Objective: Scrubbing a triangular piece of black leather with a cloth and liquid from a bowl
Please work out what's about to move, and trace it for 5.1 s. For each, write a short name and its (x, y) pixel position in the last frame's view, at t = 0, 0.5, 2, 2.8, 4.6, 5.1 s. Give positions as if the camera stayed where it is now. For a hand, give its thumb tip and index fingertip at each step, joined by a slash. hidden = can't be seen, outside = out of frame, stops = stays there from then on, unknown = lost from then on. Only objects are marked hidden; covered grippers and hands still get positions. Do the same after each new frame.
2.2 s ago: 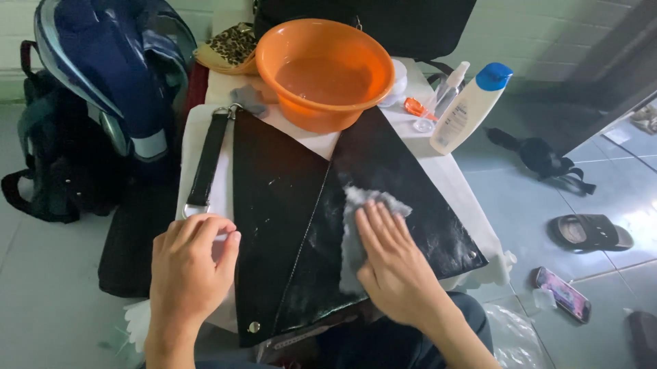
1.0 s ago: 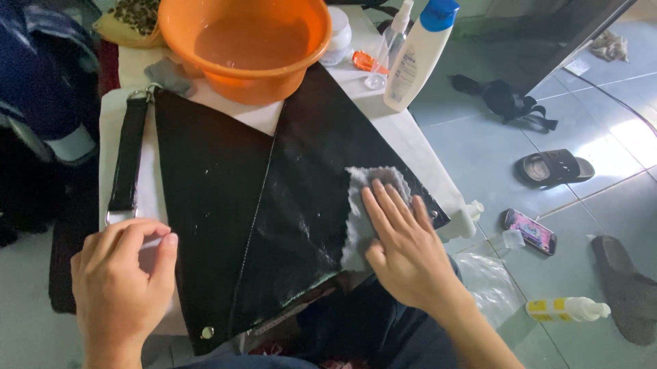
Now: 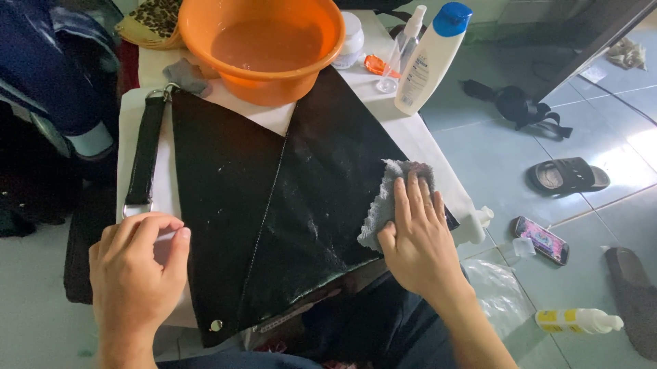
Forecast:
grey cloth with zigzag edges: (393, 200) (351, 192) (378, 185) (360, 198) (374, 209) (374, 209)
left hand: (177, 236)/(176, 232) (176, 243)/(173, 236) (192, 230)/(189, 230) (192, 226)/(187, 226) (180, 234)/(173, 231) (177, 237)/(171, 235)
right hand: (388, 229)/(401, 181) (350, 222)/(350, 171) (369, 210)/(385, 165) (367, 228)/(353, 173) unknown

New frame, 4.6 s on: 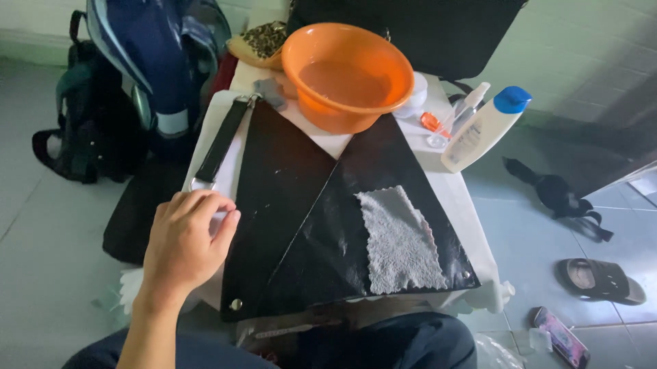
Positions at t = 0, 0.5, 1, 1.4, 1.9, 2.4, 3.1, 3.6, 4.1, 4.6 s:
small clear plastic cup: (540, 339) (540, 339) (540, 339) (540, 339) (541, 340) hidden hidden (489, 256) hidden hidden

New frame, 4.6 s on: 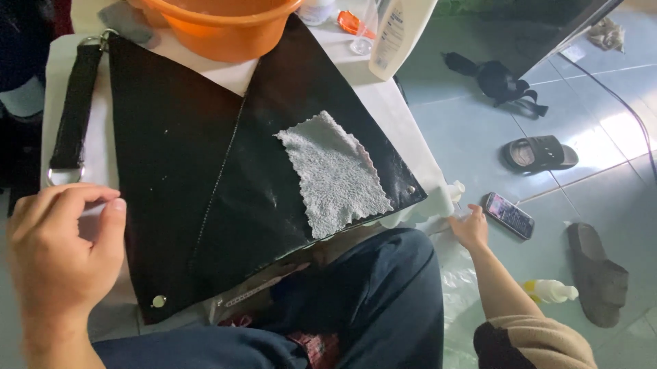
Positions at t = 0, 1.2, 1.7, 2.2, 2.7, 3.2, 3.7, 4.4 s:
grey cloth with zigzag edges: (332, 175) (332, 175) (332, 175) (332, 175) (332, 175) (250, 197) (360, 155) (262, 172)
left hand: (108, 201)/(108, 202) (108, 203)/(111, 201) (109, 204)/(111, 202) (106, 205)/(105, 200) (108, 200)/(108, 201) (99, 209)/(97, 202) (100, 203)/(94, 203) (91, 201)/(85, 203)
right hand: (448, 217)/(472, 206) (447, 218)/(483, 194) (446, 218)/(483, 195) (446, 218)/(478, 193) (482, 176)/(506, 151) (243, 312)/(234, 201) (327, 146)/(336, 122) (217, 236)/(200, 153)

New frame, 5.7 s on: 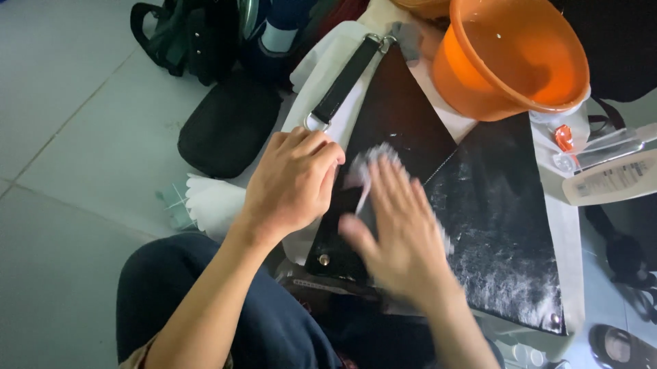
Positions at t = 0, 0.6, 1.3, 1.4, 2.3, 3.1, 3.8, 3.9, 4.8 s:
grey cloth with zigzag edges: (390, 200) (410, 137) (391, 88) (375, 129) (489, 155) (556, 260) (545, 257) (549, 252) (546, 251)
triangular black leather piece with strap: (436, 203) (436, 203) (436, 203) (436, 203) (436, 203) (444, 227) (431, 250) (426, 233) (398, 191)
left hand: (333, 162)/(334, 165) (331, 158)/(342, 159) (330, 170)/(342, 172) (335, 170)/(345, 173) (341, 178)/(341, 177) (472, 338)/(512, 310) (417, 336)/(450, 321) (427, 345)/(458, 294) (525, 232)/(521, 193)
right hand: (342, 223)/(371, 165) (365, 153)/(408, 110) (357, 97)/(382, 68) (362, 151)/(380, 110) (486, 174)/(498, 139) (574, 288)/(589, 252) (569, 281)/(585, 247) (571, 285)/(585, 248) (567, 287)/(579, 253)

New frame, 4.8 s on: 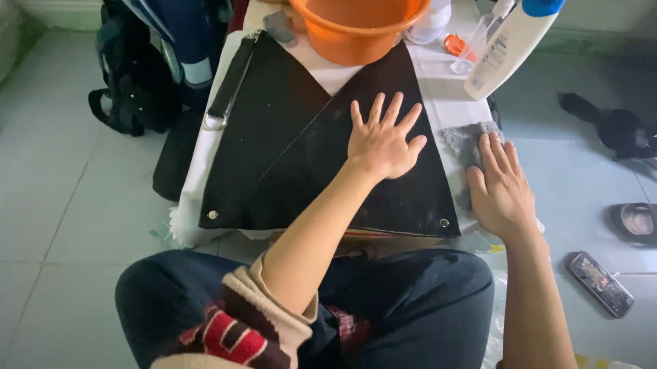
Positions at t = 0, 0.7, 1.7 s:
left hand: (420, 140)/(414, 108) (414, 157)/(406, 125) (361, 223)/(350, 163)

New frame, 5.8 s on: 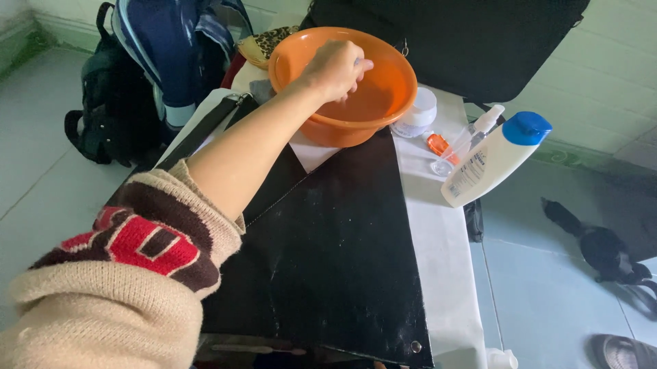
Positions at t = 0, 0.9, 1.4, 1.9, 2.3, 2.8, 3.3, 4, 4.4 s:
grey cloth with zigzag edges: (352, 76) hidden hidden (374, 79) (320, 251) (316, 254) (285, 305) (341, 256) (349, 308)
left hand: (368, 65)/(357, 82) (357, 73)/(341, 85) (354, 74)/(343, 85) (381, 72)/(369, 75) (317, 303)/(348, 269) (312, 254)/(319, 252) (283, 323)/(278, 289) (347, 274)/(343, 211) (360, 353)/(354, 264)

